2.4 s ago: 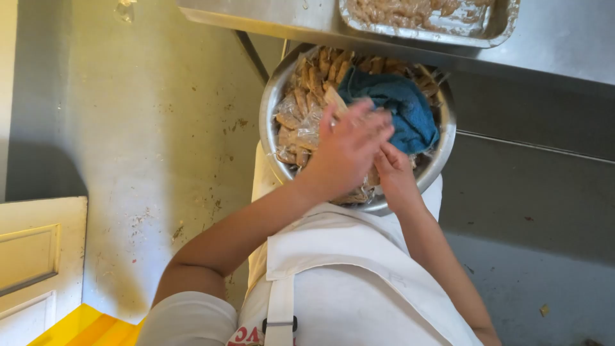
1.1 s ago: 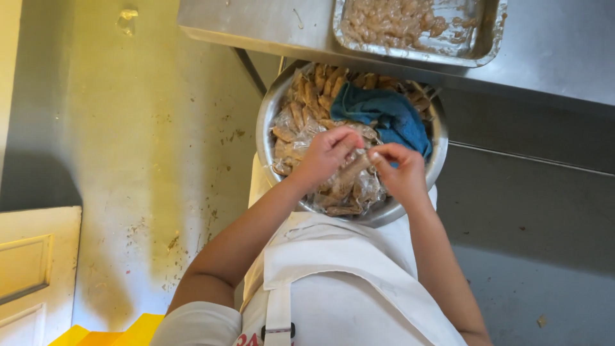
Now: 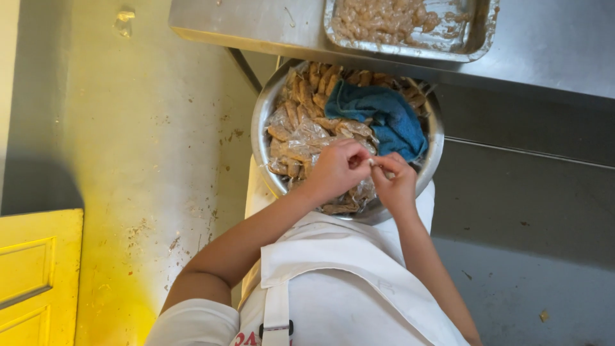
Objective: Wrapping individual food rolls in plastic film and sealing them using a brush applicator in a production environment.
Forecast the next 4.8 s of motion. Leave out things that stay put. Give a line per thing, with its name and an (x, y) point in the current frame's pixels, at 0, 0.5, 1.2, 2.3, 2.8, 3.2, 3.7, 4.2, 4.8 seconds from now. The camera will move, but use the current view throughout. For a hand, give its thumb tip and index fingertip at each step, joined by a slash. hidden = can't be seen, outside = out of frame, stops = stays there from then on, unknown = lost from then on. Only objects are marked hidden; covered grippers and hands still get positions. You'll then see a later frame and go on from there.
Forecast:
blue cloth: (382, 117) (391, 137) (419, 128) (406, 130) stops
plastic-wrapped food roll: (365, 181) (401, 173) (415, 157) hidden hidden hidden hidden hidden hidden
plastic-wrapped food roll: hidden hidden hidden (341, 163) (337, 185) (353, 174) (429, 179) (391, 166) (339, 156)
left hand: (371, 164)/(369, 162) (387, 142)/(385, 130) (411, 149)/(410, 101) (354, 128)/(362, 130) (310, 96)/(316, 93) (347, 155)/(351, 143) (385, 107)/(387, 94) (313, 92)/(325, 46) (344, 131)/(348, 139)
right hand: (372, 164)/(370, 160) (411, 153)/(402, 153) (438, 147)/(432, 142) (356, 152)/(352, 139) (347, 166)/(338, 168) (356, 152)/(345, 157) (430, 158)/(416, 170) (382, 147)/(376, 148) (356, 144)/(356, 140)

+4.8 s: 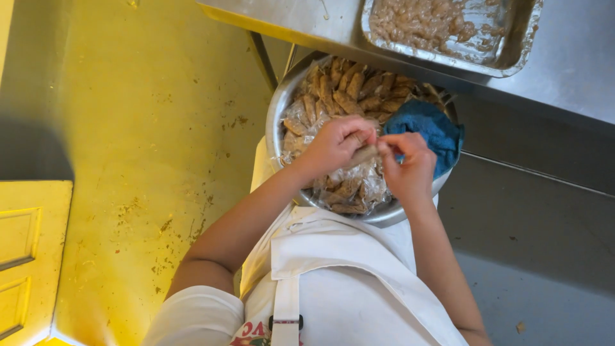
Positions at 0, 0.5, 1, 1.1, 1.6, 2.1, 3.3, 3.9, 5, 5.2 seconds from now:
blue cloth: (427, 133) (427, 133) (427, 133) (427, 133) (425, 135) (397, 171) (402, 143) stops
plastic-wrapped food roll: (361, 157) (365, 174) (362, 180) (367, 182) (420, 177) (424, 176) hidden hidden hidden hidden
plastic-wrapped food roll: hidden hidden hidden hidden hidden hidden hidden (348, 171) (439, 183) (500, 202)
left hand: (372, 133)/(374, 140) (369, 168)/(367, 164) (361, 165)/(358, 164) (371, 165)/(365, 164) (406, 145)/(412, 130) (417, 163)/(415, 148) (345, 96)/(346, 96) (340, 96)/(352, 117) (406, 150)/(402, 145) (405, 26)/(404, 34)
right hand: (379, 146)/(380, 142) (376, 163)/(375, 155) (366, 167)/(369, 159) (374, 165)/(371, 160) (436, 164)/(430, 161) (416, 157)/(412, 162) (324, 132)/(323, 112) (356, 138)/(350, 141) (434, 174)/(426, 177) (520, 187)/(501, 191)

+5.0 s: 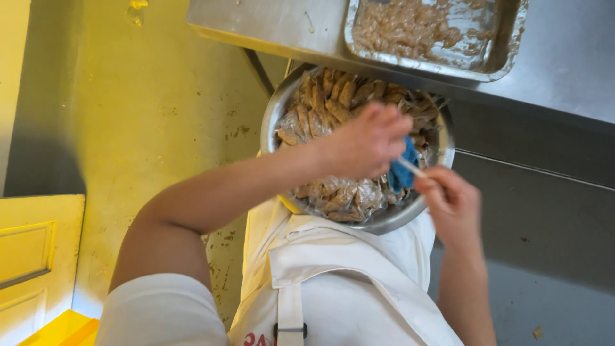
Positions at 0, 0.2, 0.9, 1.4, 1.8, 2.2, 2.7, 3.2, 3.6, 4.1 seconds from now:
blue cloth: (404, 163) (404, 163) (404, 163) (404, 163) (404, 163) (404, 163) (404, 163) (377, 179) (389, 160) (392, 136)
plastic-wrapped food roll: (429, 188) (489, 207) (367, 157) (360, 182) (365, 192) (360, 194) (387, 186) (403, 187) (410, 193) hidden
left hand: (394, 157)/(390, 151) (384, 35)/(385, 43) (355, 148)/(363, 146) (357, 168)/(359, 167) (355, 176)/(358, 171) (359, 170)/(362, 168) (385, 161)/(390, 156) (391, 186)/(390, 163) (395, 133)/(397, 148) (341, 132)/(345, 130)
right hand: (423, 180)/(416, 183) (509, 191)/(490, 196) (380, 147)/(376, 147) (368, 170)/(363, 168) (364, 173)/(370, 169) (367, 174)/(364, 172) (389, 168)/(380, 165) (394, 171)/(392, 176) (403, 178)/(399, 178) (340, 170)/(353, 163)

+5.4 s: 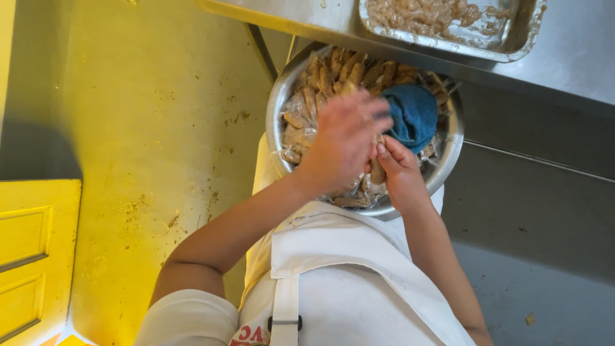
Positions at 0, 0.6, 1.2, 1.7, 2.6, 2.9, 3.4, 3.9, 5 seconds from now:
blue cloth: (410, 116) (410, 116) (410, 116) (410, 116) (410, 116) (406, 122) (406, 161) (399, 179) (392, 143)
plastic-wrapped food roll: (378, 165) (462, 190) (385, 163) (372, 158) (392, 165) (419, 164) (429, 175) (426, 186) hidden
left hand: (366, 136)/(392, 125) (412, 63)/(408, 71) (396, 160)/(397, 164) (368, 145)/(369, 136) (396, 149)/(392, 147) (396, 126)/(396, 119) (423, 167)/(420, 156) (428, 148)/(431, 154) (377, 115)/(392, 106)
right hand: (378, 144)/(376, 160) (470, 173)/(455, 177) (376, 152)/(375, 135) (379, 145)/(379, 140) (381, 151)/(376, 145) (431, 145)/(421, 145) (425, 163)/(421, 168) (418, 174)/(412, 182) (376, 117)/(368, 119)

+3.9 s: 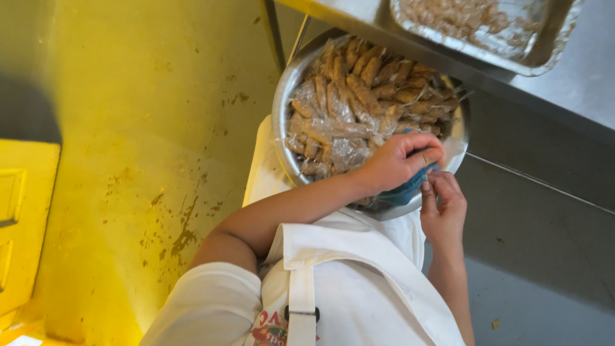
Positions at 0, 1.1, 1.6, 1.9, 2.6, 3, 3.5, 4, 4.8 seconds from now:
blue cloth: (411, 181) (428, 138) stops
plastic-wrapped food roll: hidden (378, 140) (370, 167) (365, 168) (395, 161) (404, 139) (417, 142) (395, 152) (386, 160)
left hand: (444, 152)/(446, 158) (398, 112)/(415, 105) (387, 90)/(392, 101) (387, 96)/(391, 109) (337, 7)/(350, 1) (364, 38)/(376, 30) (428, 132)/(423, 132) outside (400, 139)/(401, 145)
right hand: (427, 177)/(419, 184) (393, 114)/(384, 115) (391, 139)/(384, 144) (389, 148)/(369, 144) (393, 150)/(390, 144) (432, 133)/(425, 131) (434, 133)/(430, 130) (415, 139)/(405, 143) (399, 152)/(404, 147)

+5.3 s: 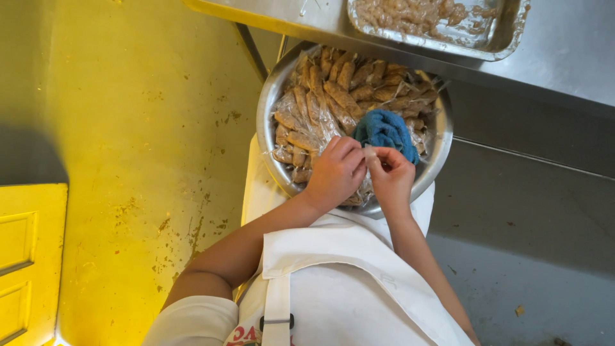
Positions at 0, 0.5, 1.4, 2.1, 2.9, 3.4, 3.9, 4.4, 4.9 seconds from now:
blue cloth: (386, 134) (386, 134) (386, 134) (386, 134) (410, 142) (394, 129) stops
plastic-wrapped food roll: (367, 167) (364, 176) (376, 176) (380, 173) (438, 166) hidden hidden hidden hidden
plastic-wrapped food roll: hidden hidden hidden hidden hidden hidden (342, 157) (339, 181) (353, 178)
left hand: (365, 160)/(363, 158) (367, 162)/(366, 159) (382, 163)/(382, 161) (394, 133)/(394, 131) (423, 121)/(423, 112) (356, 74)/(353, 85) (333, 143)/(346, 126) (356, 116)/(371, 137) (317, 83)/(326, 65)
right hand: (371, 156)/(369, 153) (374, 158)/(383, 153) (384, 158)/(383, 153) (399, 156)/(389, 158) (435, 157)/(430, 155) (326, 165)/(308, 159) (338, 134)/(340, 132) (352, 143)/(345, 146) (359, 157)/(354, 164)

